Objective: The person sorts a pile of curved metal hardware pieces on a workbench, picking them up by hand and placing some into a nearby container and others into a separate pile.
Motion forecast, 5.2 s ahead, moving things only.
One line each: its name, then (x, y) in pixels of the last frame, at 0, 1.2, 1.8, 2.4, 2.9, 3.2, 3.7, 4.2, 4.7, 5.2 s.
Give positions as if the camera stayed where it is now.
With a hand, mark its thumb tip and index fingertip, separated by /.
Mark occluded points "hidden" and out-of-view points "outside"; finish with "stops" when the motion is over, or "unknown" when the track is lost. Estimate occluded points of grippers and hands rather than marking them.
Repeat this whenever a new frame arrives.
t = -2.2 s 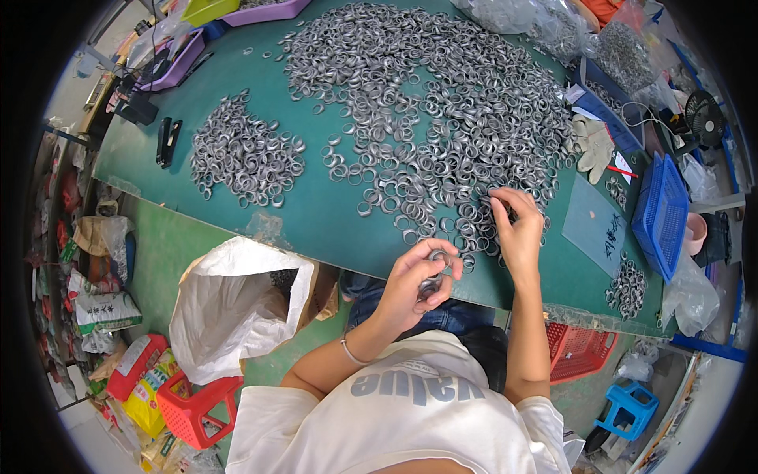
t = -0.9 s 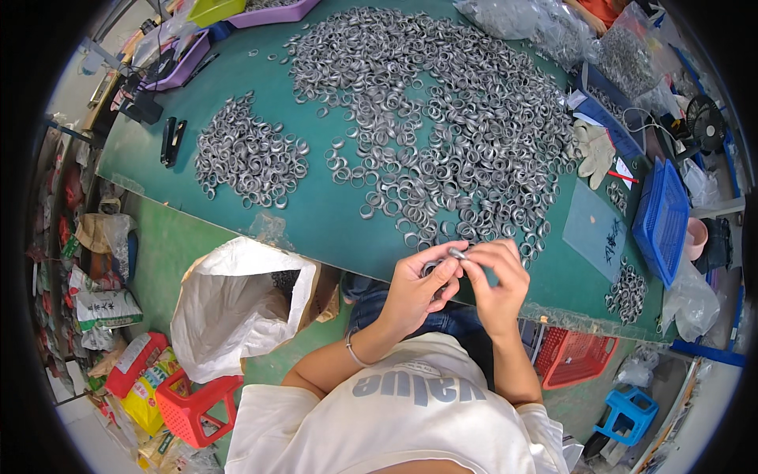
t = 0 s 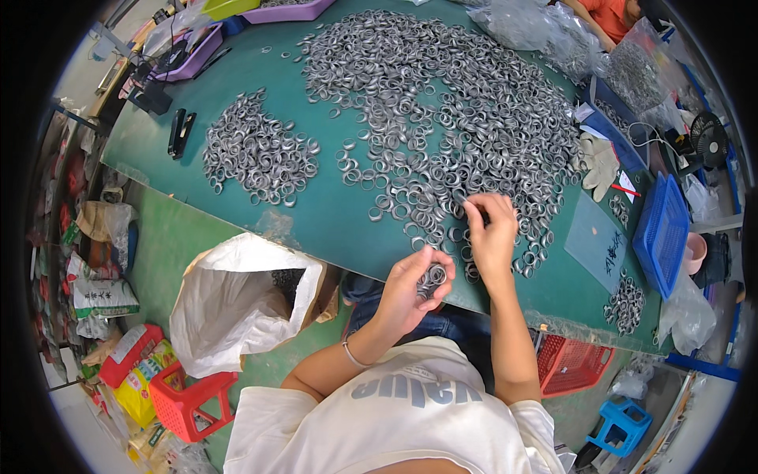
left hand: (430, 253)/(449, 257) (460, 272)/(465, 258) (456, 270)/(472, 254) (449, 269)/(462, 258) (425, 252)/(453, 254) (421, 247)/(442, 259) (432, 253)/(446, 257) (445, 260)/(454, 247) (456, 275)/(471, 261) (443, 262)/(459, 259)
right hand: (467, 207)/(470, 206) (472, 271)/(477, 266) (476, 286)/(476, 276) (487, 213)/(494, 192) (474, 212)/(478, 207) (483, 213)/(487, 205) (481, 205)/(483, 197) (472, 258)/(466, 252) (464, 284)/(468, 274) (502, 225)/(504, 213)

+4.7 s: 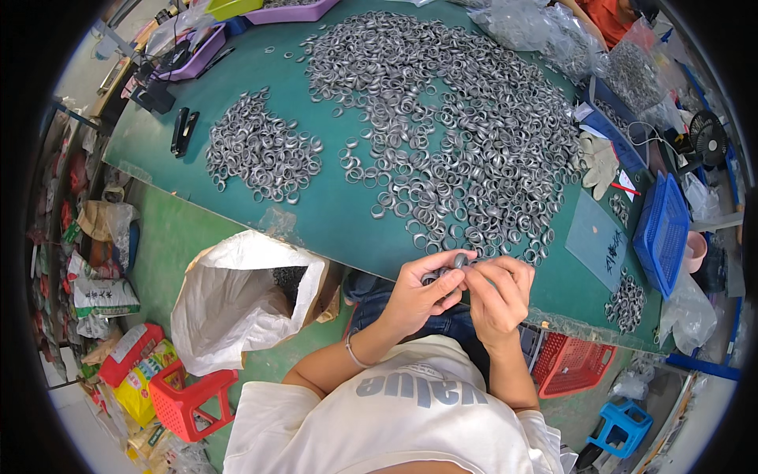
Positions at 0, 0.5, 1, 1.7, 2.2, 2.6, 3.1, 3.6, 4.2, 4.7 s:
handful of metal rings: (434, 278) (437, 279) (438, 283) (442, 288) (442, 278) (307, 200) hidden hidden hidden hidden
large pile of metal rings: (467, 122) (467, 122) (467, 122) (467, 122) (467, 122) (467, 122) (467, 122) (467, 122) (475, 110) (456, 93)
grey metal ring: hidden hidden (488, 250) (463, 266) hidden hidden hidden hidden hidden hidden
left hand: (458, 271)/(472, 257) (445, 258)/(460, 255) (442, 252)/(460, 255) (451, 258)/(468, 255) (453, 257)/(466, 258) (302, 178)/(310, 182) (260, 121)/(257, 121) (250, 135)/(250, 124) (404, 169)/(387, 142) (472, 152)/(460, 135)
right hand: (465, 280)/(469, 269) (502, 222)/(504, 210) (504, 242)/(486, 253) (460, 276)/(472, 266) (464, 275)/(473, 260) (475, 252)/(484, 233) (468, 245)/(483, 221) (413, 262)/(418, 227) (461, 245)/(460, 231) (493, 217)/(488, 203)

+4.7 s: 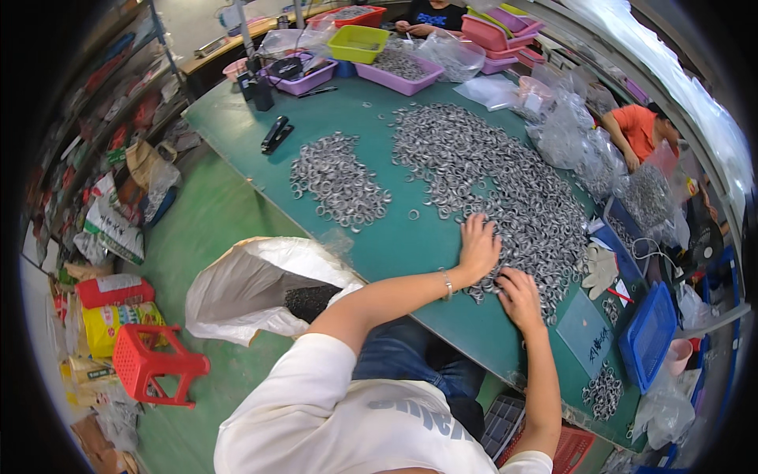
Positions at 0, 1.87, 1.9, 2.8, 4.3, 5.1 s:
large pile of metal rings: (497, 190) (496, 186) (497, 186) (503, 182) (517, 203) (520, 222)
left hand: (497, 239)/(491, 224) (480, 219)/(478, 198) (481, 219)/(479, 198) (435, 161)/(419, 146) (505, 292)/(519, 274) (485, 341)/(494, 334)
right hand: (501, 294)/(500, 280) (479, 258)/(481, 240) (480, 257)/(483, 238) (449, 180)/(461, 160) (523, 288)/(523, 281) (495, 344)/(502, 340)

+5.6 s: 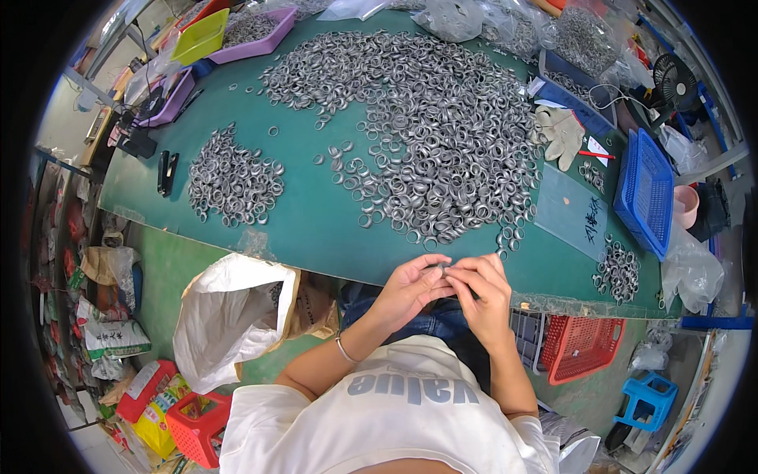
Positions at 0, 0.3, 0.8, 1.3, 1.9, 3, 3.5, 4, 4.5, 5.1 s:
handful of metal rings: hidden hidden hidden (433, 278) hidden (432, 277) (436, 286) (421, 281) (427, 283) (418, 285)
grey metal ring: hidden hidden hidden hidden hidden (466, 259) (445, 276) hidden hidden hidden
left hand: (437, 271)/(450, 259) (429, 269)/(440, 257) (439, 272)/(452, 266) (426, 270)/(451, 268) (432, 272)/(446, 266) (424, 263)/(446, 255) (433, 273)/(448, 264) (426, 278)/(436, 264) (427, 266)/(440, 258) (420, 261)/(435, 264)
right hand: (457, 278)/(457, 268) (476, 226)/(481, 216) (448, 278)/(449, 270) (458, 239)/(459, 231) (439, 285)/(442, 274) (467, 265)/(469, 261) (452, 282)/(454, 275) (470, 242)/(474, 239) (444, 271)/(445, 259) (457, 240)/(460, 236)

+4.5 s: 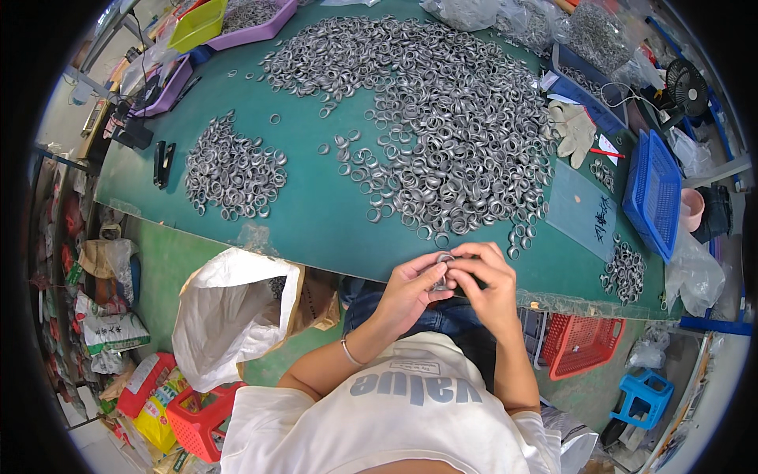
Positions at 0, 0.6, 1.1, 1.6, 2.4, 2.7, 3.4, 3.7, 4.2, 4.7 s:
handful of metal rings: (437, 282) (428, 284) (427, 279) (439, 272) (442, 271) (438, 265) (436, 281) (435, 271) stops
grey metal ring: hidden (468, 233) (472, 237) (470, 250) (468, 256) (478, 254) (458, 262) hidden hidden hidden
left hand: (438, 264)/(451, 255) (431, 258)/(446, 262) (438, 257)/(449, 250) (446, 254)/(461, 246) (442, 259)/(457, 243) (451, 269)/(460, 238) (451, 261)/(465, 258) (439, 251)/(453, 244) (437, 255)/(448, 245) (436, 255)/(448, 249)
right hand: (456, 270)/(458, 258) (468, 237)/(472, 233) (476, 242)/(472, 238) (470, 261)/(468, 252) (467, 268)/(465, 258) (475, 266)/(473, 256) (464, 276)/(465, 267) (473, 241)/(477, 233) (465, 235)/(464, 235) (460, 198)/(464, 183)

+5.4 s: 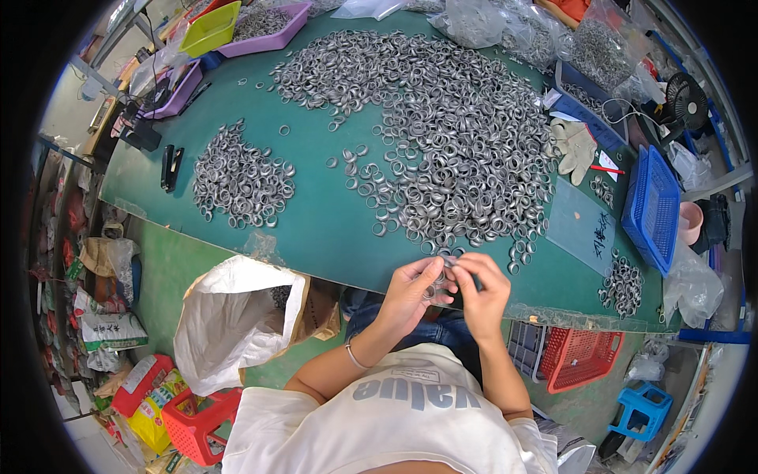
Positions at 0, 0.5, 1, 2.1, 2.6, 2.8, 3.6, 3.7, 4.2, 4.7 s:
grey metal ring: (450, 261) (451, 254) (561, 259) hidden hidden hidden hidden hidden hidden hidden
grey metal ring: hidden hidden hidden (498, 231) (466, 267) (456, 275) hidden hidden hidden hidden
left hand: (438, 265)/(450, 261) (443, 276)/(447, 255) (446, 274)/(456, 269) (439, 268)/(452, 262) (456, 277)/(466, 264) (456, 274)/(469, 269) (440, 256)/(459, 260) (444, 258)/(462, 259) (453, 266)/(465, 265) (444, 262)/(463, 271)
right hand: (456, 268)/(456, 261) (455, 258)/(452, 254) (570, 265)/(568, 263) (503, 232)/(508, 230) (471, 275)/(473, 272) (463, 286)/(469, 279) (495, 262)/(484, 262) (490, 267)/(480, 267) (497, 257)/(498, 249) (507, 245)/(509, 245)

